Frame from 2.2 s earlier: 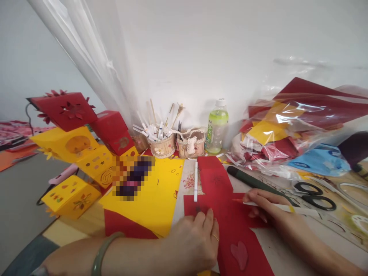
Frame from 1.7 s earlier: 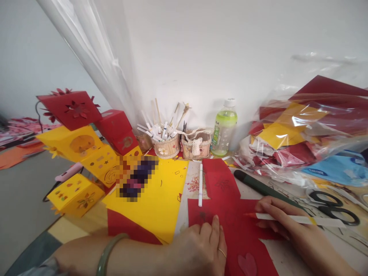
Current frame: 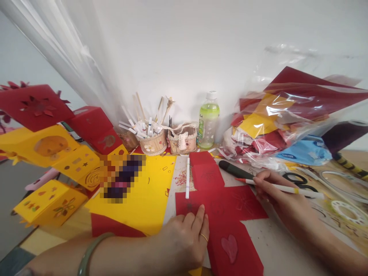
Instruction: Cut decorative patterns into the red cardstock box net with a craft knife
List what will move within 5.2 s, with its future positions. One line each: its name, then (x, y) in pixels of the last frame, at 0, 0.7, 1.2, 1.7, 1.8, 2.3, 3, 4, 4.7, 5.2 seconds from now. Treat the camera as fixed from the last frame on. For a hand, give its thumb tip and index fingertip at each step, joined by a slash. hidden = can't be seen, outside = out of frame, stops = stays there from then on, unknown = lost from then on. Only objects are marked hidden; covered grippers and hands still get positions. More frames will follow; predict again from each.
red cardstock box net: (217, 205) (205, 207) (205, 204) stops
white marker with yellow band: (281, 188) (276, 196) (272, 195) (274, 196) (273, 196) (275, 196) (275, 200) stops
left hand: (200, 232)/(208, 218) (213, 234)/(223, 221) (217, 228)/(221, 213) (215, 226)/(221, 216) (215, 226)/(221, 216) (213, 227)/(220, 215) (210, 223)/(220, 216) (207, 221)/(217, 215) stops
right hand: (254, 176)/(260, 186) (243, 192)/(259, 201) (241, 190)/(257, 200) (243, 187)/(255, 201) (243, 187)/(255, 201) (244, 186)/(256, 200) (247, 189)/(258, 200) (244, 189)/(255, 198) stops

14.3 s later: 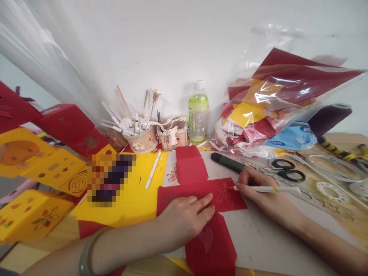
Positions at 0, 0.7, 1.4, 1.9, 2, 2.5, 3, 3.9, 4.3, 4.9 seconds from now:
white marker with yellow band: (265, 189) (264, 188) (266, 187) (264, 189) (264, 189) (265, 189) (265, 188) (267, 188) (265, 188) (279, 182)
right hand: (238, 182)/(249, 190) (237, 182)/(249, 190) (239, 180)/(249, 188) (237, 182)/(249, 191) (236, 182)/(249, 191) (237, 183)/(250, 192) (239, 182)/(250, 190) (239, 181)/(250, 189) (238, 182)/(250, 190) (245, 169)/(256, 179)

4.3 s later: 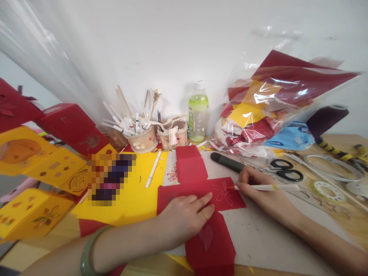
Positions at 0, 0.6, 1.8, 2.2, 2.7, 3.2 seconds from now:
red cardstock box net: (199, 197) (199, 199) (198, 214) stops
white marker with yellow band: (264, 187) (277, 181) hidden (268, 184) (267, 185) (262, 181)
left hand: (203, 214)/(211, 206) (201, 212)/(209, 206) (175, 174)/(188, 167) (172, 180)/(174, 178) (171, 188)/(172, 186) (181, 186)/(181, 184)
right hand: (237, 181)/(249, 189) (244, 168)/(255, 178) unknown

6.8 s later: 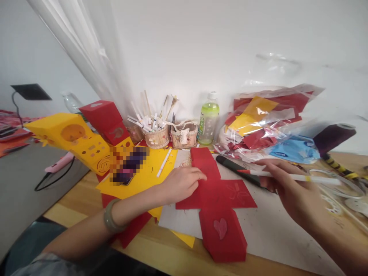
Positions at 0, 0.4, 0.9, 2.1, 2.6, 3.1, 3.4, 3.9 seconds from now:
white marker with yellow band: hidden (273, 177) (276, 190) (284, 191) (271, 199) (272, 204) (240, 155) (296, 199)
small white marker cap: hidden (202, 172) (216, 181) (224, 188) (224, 195) (228, 200) hidden hidden
left hand: (195, 180)/(207, 182) (202, 175)/(217, 170) (221, 181)/(222, 173) (233, 191)/(223, 186) (230, 200)/(228, 195) (231, 199)/(225, 212) (225, 170)/(224, 187) (249, 195)/(247, 179)

